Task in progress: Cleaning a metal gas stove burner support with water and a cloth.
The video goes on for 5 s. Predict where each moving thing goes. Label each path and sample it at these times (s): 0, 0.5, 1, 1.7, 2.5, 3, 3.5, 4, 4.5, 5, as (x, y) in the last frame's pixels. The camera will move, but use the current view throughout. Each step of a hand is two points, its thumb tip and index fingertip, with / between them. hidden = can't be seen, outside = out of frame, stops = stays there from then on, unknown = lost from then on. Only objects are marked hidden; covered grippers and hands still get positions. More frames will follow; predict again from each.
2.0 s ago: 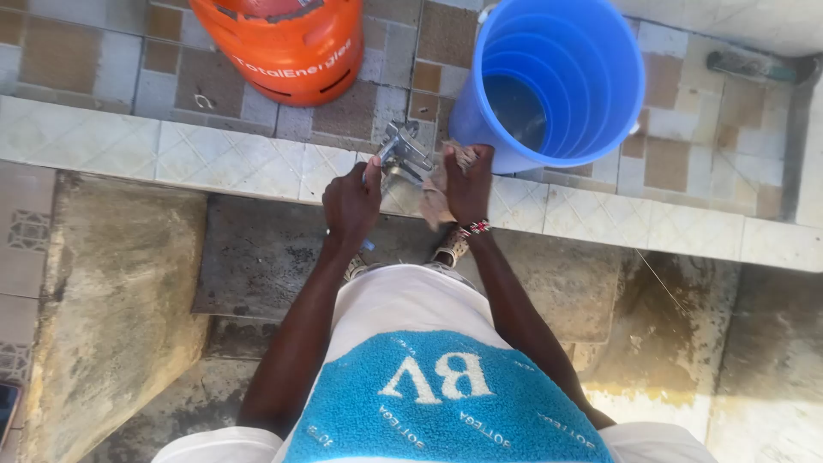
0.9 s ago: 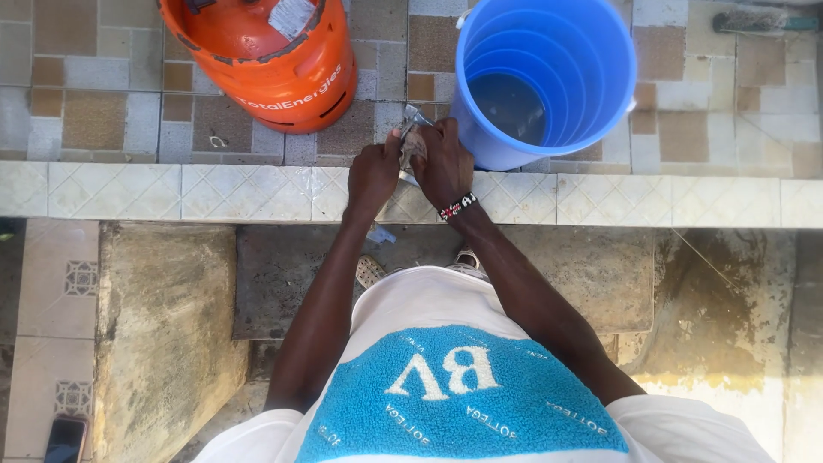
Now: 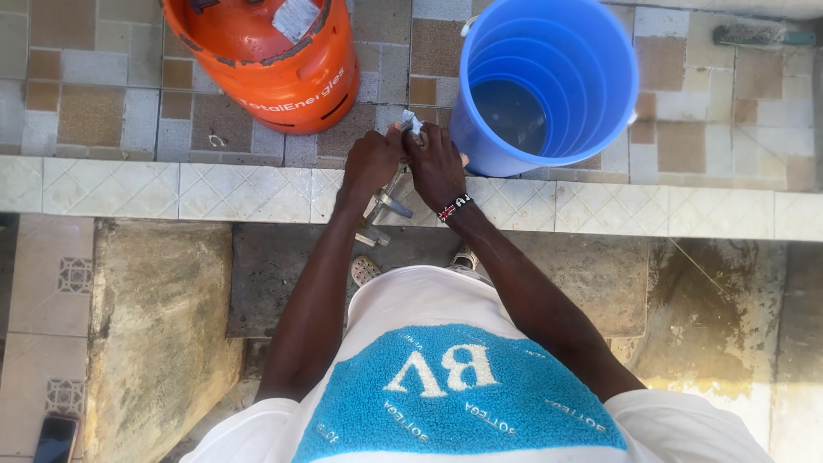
metal ring burner support: (387, 184) (395, 177) (388, 172) (384, 179) (382, 174) (385, 178) (384, 174) (376, 177) (378, 168) (394, 165)
beige cleaning cloth: (414, 141) (419, 152) (427, 157) (402, 144) (405, 131) (407, 143) (411, 148) (406, 148) (415, 143) (432, 159)
left hand: (396, 123)/(387, 157) (403, 121)/(387, 146) (386, 116)/(375, 145) (389, 124)/(376, 151) (377, 124)/(372, 166) (380, 135)/(377, 171) (373, 178)/(374, 180) (333, 168)/(355, 186) (333, 200)/(329, 189) (363, 185)/(360, 169)
right hand: (413, 156)/(405, 131) (422, 150)/(416, 137) (432, 170)/(429, 151) (405, 150)/(399, 136) (424, 154)/(391, 129) (415, 161)/(398, 135) (418, 166)/(402, 133) (413, 162)/(394, 132) (420, 158)/(406, 125) (438, 161)/(427, 123)

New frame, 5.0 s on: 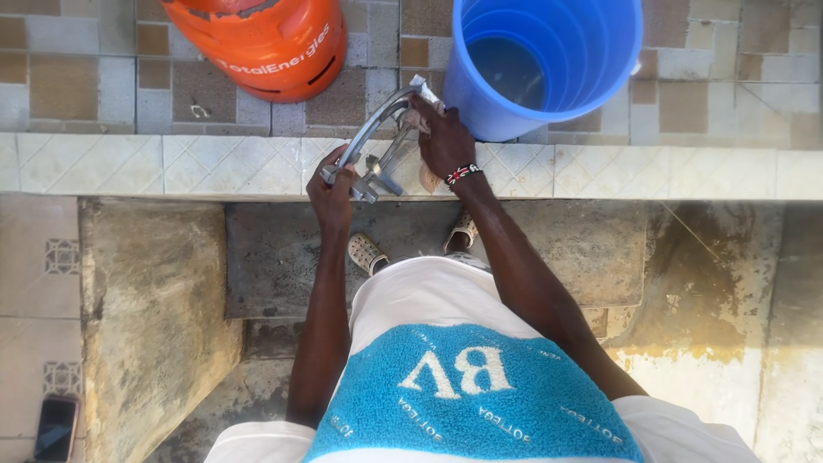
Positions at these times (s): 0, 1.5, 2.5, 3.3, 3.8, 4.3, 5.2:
metal ring burner support: (381, 144) (389, 154) (364, 161) (359, 160) (363, 158) (365, 152) (371, 148)
beige cleaning cloth: (420, 135) (413, 145) (383, 149) (381, 146) (386, 130) (353, 166) (364, 171)
left hand: (349, 167)/(344, 149) (369, 160)/(368, 154) (323, 163)/(336, 174) (324, 158)/(335, 170) (323, 158)/(338, 174) (315, 158)/(335, 176) (310, 169)/(336, 156)
right hand: (428, 137)/(414, 95) (423, 142)/(417, 107) (388, 147)/(378, 113) (391, 141)/(382, 106) (387, 138)/(377, 105) (358, 178)/(338, 150) (369, 175)/(344, 150)

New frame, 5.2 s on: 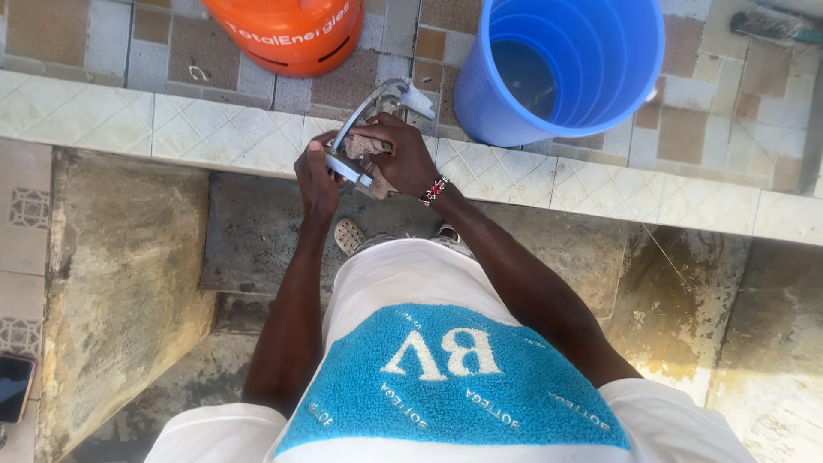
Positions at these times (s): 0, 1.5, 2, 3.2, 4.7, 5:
metal ring burner support: (377, 132) (387, 137) (347, 136) (339, 162) (315, 154) (314, 147)
beige cleaning cloth: (366, 154) (382, 176) (410, 182) (391, 161) (357, 202) (356, 188)
left hand: (312, 143)/(338, 136) (339, 160)/(363, 149) (391, 178)/(347, 140) (359, 193)/(352, 149) (311, 173)/(311, 178) (310, 162)/(310, 169)
right hand: (371, 159)/(350, 129) (360, 196)/(366, 159) (392, 194)/(394, 174) (405, 162)/(382, 160) (352, 194)/(327, 184) (337, 174)/(333, 167)

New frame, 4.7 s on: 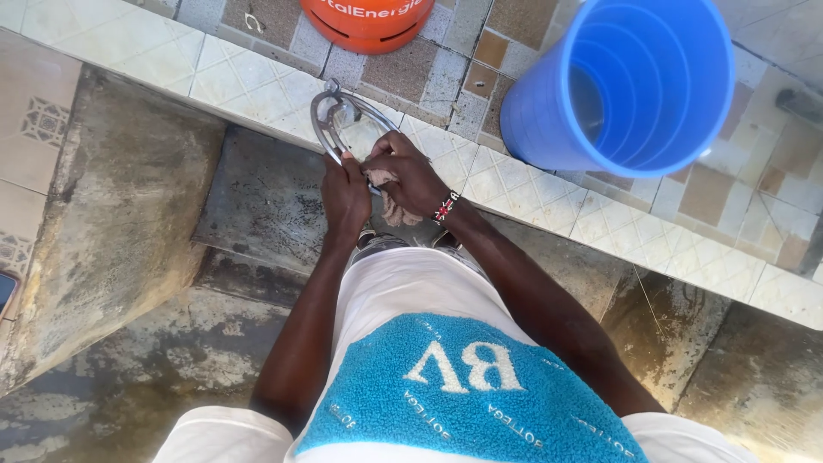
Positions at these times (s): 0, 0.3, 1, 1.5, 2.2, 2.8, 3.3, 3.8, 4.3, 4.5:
metal ring burner support: (356, 135) (356, 127) (358, 116) (363, 113) (369, 115) (370, 115) (366, 113) (372, 110) (378, 115) (381, 116)
beige cleaning cloth: (390, 193) (390, 179) (387, 175) (389, 169) (386, 171) (390, 157) (384, 150) (388, 140) (395, 139) (394, 130)
left hand: (347, 153)/(343, 157) (350, 142)/(344, 148) (353, 123)/(344, 134) (357, 118)/(348, 126) (346, 114)/(343, 120) (346, 100)/(345, 113) (350, 102)/(337, 106) (354, 100)/(341, 100) (357, 104)/(350, 107) (360, 109)/(346, 109)
right hand: (386, 184)/(364, 168) (374, 160)/(371, 153) (367, 150)/(371, 138) (373, 154)/(373, 138) (371, 163)/(371, 136) (369, 147)/(378, 135) (368, 146)/(385, 135) (379, 146)/(391, 131) (380, 148)/(392, 133) (383, 142)/(392, 127)

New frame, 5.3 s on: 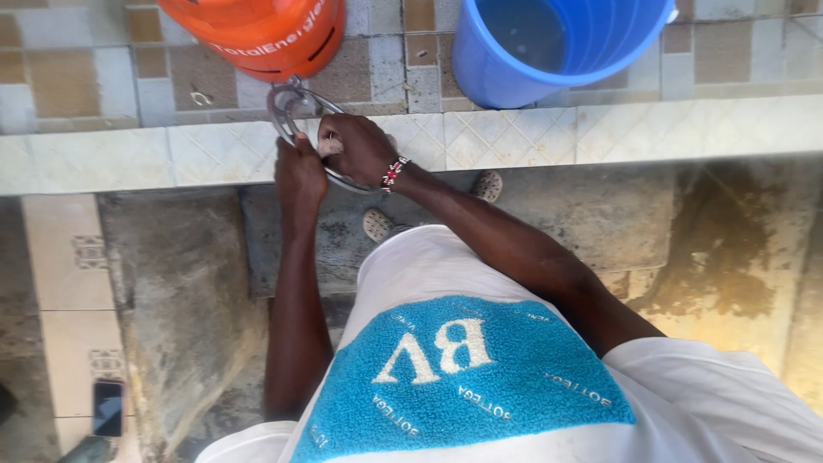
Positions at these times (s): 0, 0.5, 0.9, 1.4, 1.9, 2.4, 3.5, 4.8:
metal ring burner support: (318, 135) (325, 142) (321, 138) (316, 138) (320, 133) (341, 146) (338, 149) (344, 162)
beige cleaning cloth: (331, 145) (344, 155) (332, 151) (352, 162) (366, 158) (369, 140) hidden (360, 138)
left hand: (301, 134)/(298, 142) (312, 142)/(308, 153) (310, 141)/(311, 152) (286, 140)/(297, 150) (304, 130)/(311, 143) (334, 97)/(348, 134) (304, 115)/(330, 124) (346, 120)/(342, 133)
right hand: (326, 161)/(327, 144) (332, 169)/(338, 153) (333, 164)/(328, 148) (353, 175)/(346, 159) (362, 174)/(359, 161) (363, 150)/(363, 113) (341, 147)/(331, 117) (368, 139)/(349, 100)

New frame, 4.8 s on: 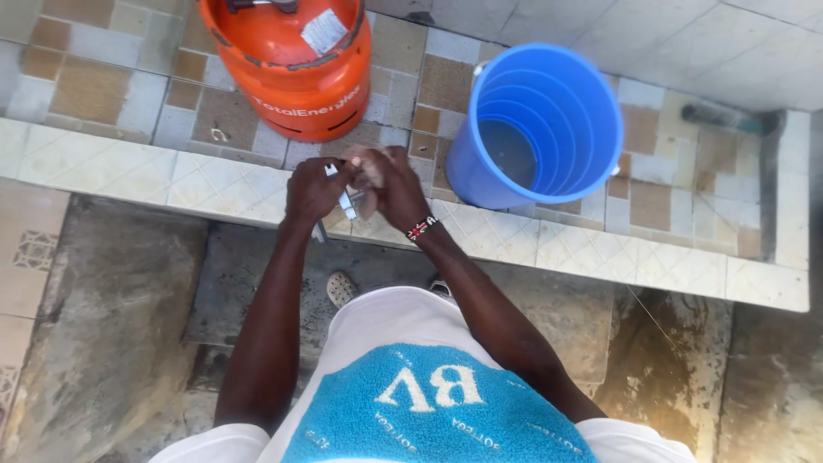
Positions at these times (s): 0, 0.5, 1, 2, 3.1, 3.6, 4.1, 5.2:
metal ring burner support: (345, 199) (349, 192) (348, 196) (351, 197) (354, 192) (360, 191) (365, 188) (353, 180)
beige cleaning cloth: (365, 183) (370, 174) (372, 167) (359, 164) (363, 159) (352, 165) (389, 147) (375, 143)
left hand: (358, 166)/(347, 177) (344, 158)/(340, 169) (349, 161)/(346, 164) (341, 164)/(338, 170) (342, 164)/(345, 169) (340, 164)/(342, 174) (343, 173)/(347, 184) (322, 151)/(335, 169)
right hand: (371, 185)/(366, 150) (375, 166)/(373, 146) (375, 174)/(368, 145) (371, 188)/(355, 148) (372, 180)/(360, 148) (357, 188)/(346, 152) (383, 167)/(387, 135) (377, 136)/(380, 129)

